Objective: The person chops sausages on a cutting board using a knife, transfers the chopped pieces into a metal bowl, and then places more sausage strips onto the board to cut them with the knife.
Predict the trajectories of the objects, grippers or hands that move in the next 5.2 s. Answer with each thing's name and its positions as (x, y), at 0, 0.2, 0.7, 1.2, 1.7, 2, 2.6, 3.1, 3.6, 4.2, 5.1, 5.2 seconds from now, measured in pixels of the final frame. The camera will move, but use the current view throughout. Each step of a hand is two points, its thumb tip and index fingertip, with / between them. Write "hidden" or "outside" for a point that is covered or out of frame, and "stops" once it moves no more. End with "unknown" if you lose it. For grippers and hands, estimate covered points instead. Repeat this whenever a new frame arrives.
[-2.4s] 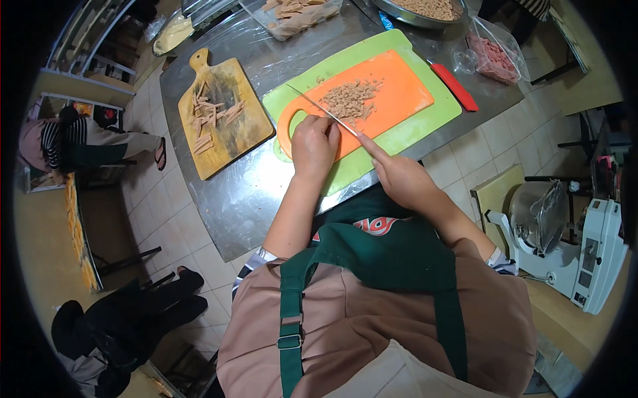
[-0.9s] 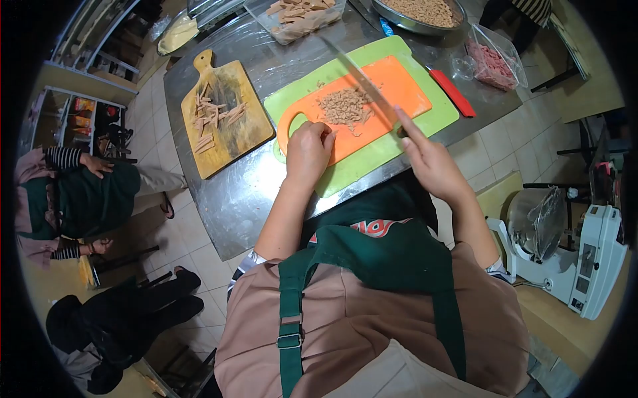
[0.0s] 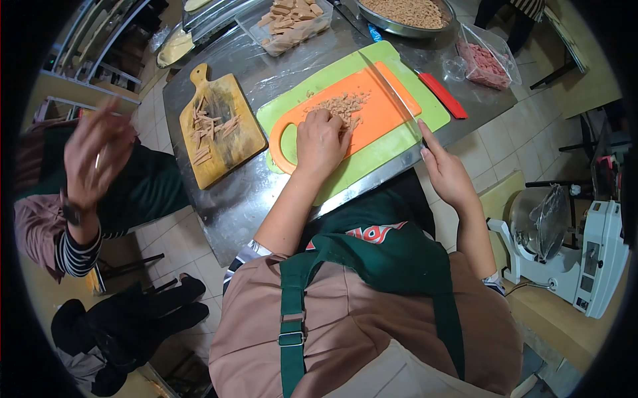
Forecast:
black-handled chef's knife: (407, 109) (411, 102) (393, 94) (376, 86) stops
left hand: (346, 136)/(341, 127) (342, 131)/(337, 126) (349, 126)/(344, 114) (336, 134)/(334, 130) (315, 137)/(310, 137) (309, 144)/(304, 146) (310, 136)/(310, 134) (325, 128)/(327, 122) (302, 126)/(302, 117) (297, 129)/(300, 122) (265, 137)/(265, 130) (265, 140)/(265, 133)
right hand: (426, 152)/(422, 120) (428, 138)/(422, 110) (405, 130)/(399, 110) (380, 108)/(372, 98) (358, 120)/(360, 114) (353, 119)/(352, 113) (353, 122)/(354, 113) (331, 129)/(332, 125) (333, 133)/(321, 112) (360, 109)/(365, 106) (301, 138)/(290, 123) (307, 128)/(298, 115)

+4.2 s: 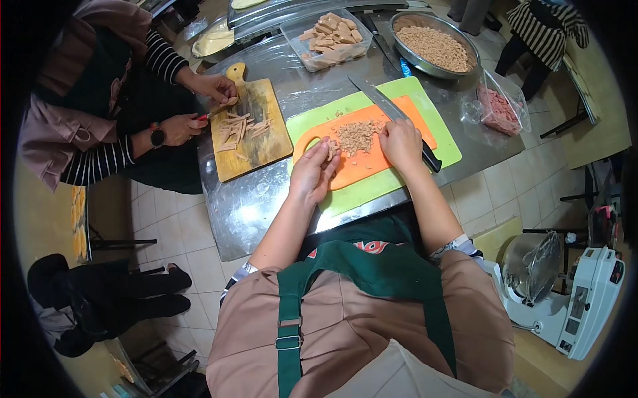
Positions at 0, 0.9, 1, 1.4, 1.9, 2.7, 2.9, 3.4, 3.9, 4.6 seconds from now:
black-handled chef's knife: (397, 114) (397, 114) (397, 114) (397, 114) (397, 114) (397, 114) (399, 117) (403, 116) (386, 165) (376, 164)
pile of diced sausage: (356, 135) (365, 132) (369, 130) (375, 124) stops
small bunch of sausage strips: (329, 169) (329, 169) (329, 169) (325, 165) (337, 158) (359, 146) hidden hidden hidden hidden
left hand: (324, 143)/(327, 138) (292, 145)/(292, 138) (291, 148)/(291, 141) (318, 157)/(312, 148) (325, 162)/(324, 159) (353, 147)/(352, 136) (357, 152)/(351, 140) (359, 156)/(356, 146) stops
right hand: (382, 136)/(387, 134) (325, 153)/(318, 137) (331, 144)/(326, 131) (363, 123)/(361, 117) (350, 137)/(345, 134) (364, 159)/(362, 154) (404, 140)/(403, 125) (409, 137)/(410, 116) (402, 189)/(399, 170) (397, 202)/(384, 169)

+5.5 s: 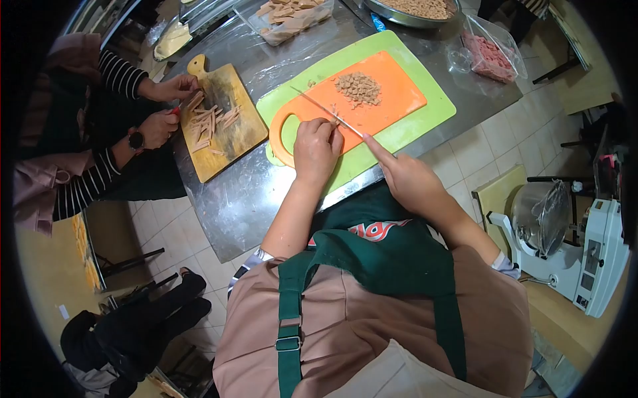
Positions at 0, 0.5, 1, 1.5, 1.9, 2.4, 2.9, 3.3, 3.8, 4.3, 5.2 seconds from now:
small bunch of sausage strips: (336, 127) hidden hidden hidden hidden (331, 128) (327, 128) (322, 128) hidden hidden hidden
left hand: (338, 130)/(333, 127) (335, 132)/(332, 129) (341, 126)/(339, 120) (335, 129)/(334, 126) (334, 128)/(333, 126) (332, 130)/(328, 127) (325, 132)/(324, 130) (323, 133)/(315, 133) (336, 124)/(326, 115) (334, 121)/(328, 117) (339, 114)/(330, 111)
right hand: (387, 170)/(368, 133) (387, 179)/(367, 145) (393, 177)/(374, 140) (387, 170)/(368, 138) (386, 170)/(369, 139) (379, 167)/(362, 137) (375, 168)/(358, 135) (375, 168)/(357, 136) (386, 161)/(370, 127) (380, 157)/(364, 127) (388, 155)/(373, 124)

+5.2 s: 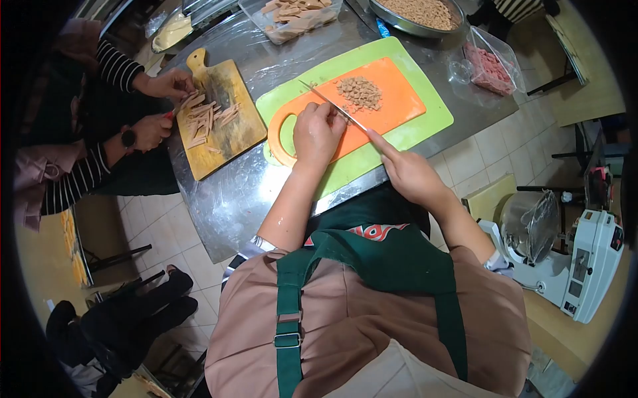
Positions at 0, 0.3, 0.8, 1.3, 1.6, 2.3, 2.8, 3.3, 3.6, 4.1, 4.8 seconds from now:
black-handled chef's knife: (363, 128) (374, 135) (373, 141) (371, 135) (373, 135) (365, 143) (378, 123) (377, 136) (398, 143) (437, 86) (427, 71)
left hand: (340, 117)/(332, 114) (336, 116)/(329, 115) (334, 115)/(328, 116) (329, 114)/(323, 115) (323, 123)/(320, 120) (323, 121)/(316, 119) (329, 118)/(333, 107) (385, 153)/(375, 107) (365, 118)/(346, 81) (330, 104)/(328, 86) (311, 126)/(317, 113)
right hand: (388, 161)/(374, 130) (403, 170)/(389, 138) (403, 177)/(388, 145) (399, 169)/(385, 138) (399, 164)/(385, 131) (395, 175)/(378, 143) (404, 158)/(393, 127) (393, 157)/(384, 133) (420, 165)/(408, 140) (448, 116)/(443, 94) (429, 95)/(425, 77)

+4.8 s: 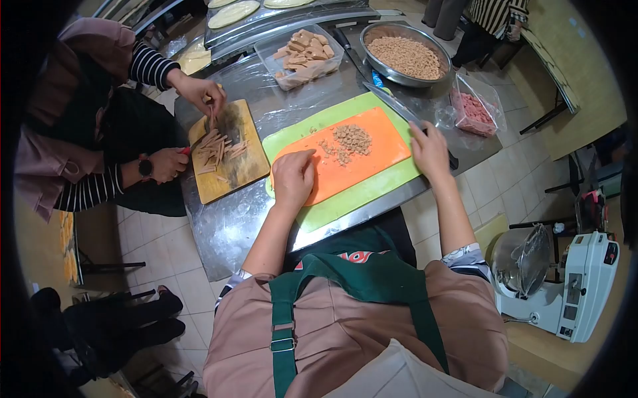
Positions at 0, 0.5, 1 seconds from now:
pile of diced sausage: (351, 140) (354, 140) (365, 135)
left hand: (309, 166)/(314, 155) (290, 166)/(293, 148) (292, 166)/(296, 152)
right hand: (414, 141)/(411, 124) (312, 157)/(304, 148) (346, 136)/(347, 132)

